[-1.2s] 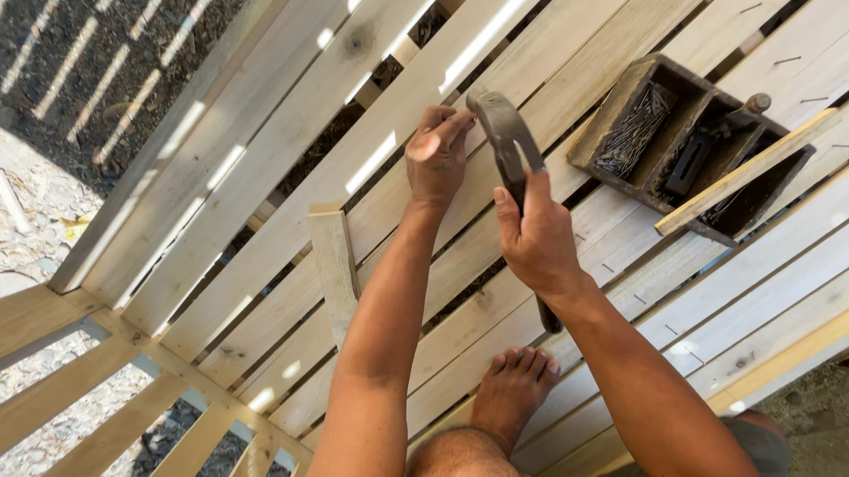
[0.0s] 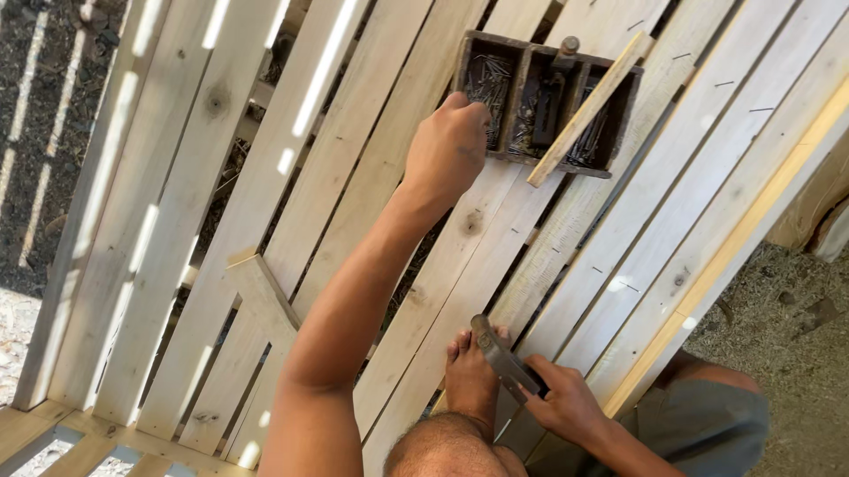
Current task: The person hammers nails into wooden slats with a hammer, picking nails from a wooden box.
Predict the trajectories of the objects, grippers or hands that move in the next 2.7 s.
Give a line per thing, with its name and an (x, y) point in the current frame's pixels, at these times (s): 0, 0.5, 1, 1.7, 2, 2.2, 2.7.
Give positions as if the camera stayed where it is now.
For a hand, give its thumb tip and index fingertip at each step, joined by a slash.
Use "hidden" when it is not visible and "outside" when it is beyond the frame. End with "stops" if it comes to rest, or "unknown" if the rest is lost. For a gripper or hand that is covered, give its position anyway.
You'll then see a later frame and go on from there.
claw hammer with dark handle: (509, 367) (515, 351) (541, 348) (561, 346) (617, 270) (591, 203) (533, 221)
small bunch of metal nails: hidden hidden (486, 91) (484, 137) (494, 175) (490, 220) (487, 263)
left hand: (478, 126)/(483, 124) (486, 94)/(489, 94) (490, 100)/(484, 103) (473, 118)/(493, 132) (476, 129)/(512, 175) (473, 172)/(509, 222) (464, 211)/(510, 268)
right hand: (514, 385)/(520, 367) (517, 363)/(524, 351) (539, 369)/(544, 357) (535, 352)/(539, 355) (575, 286)/(581, 282) (545, 223)/(563, 213) (496, 242)/(509, 239)

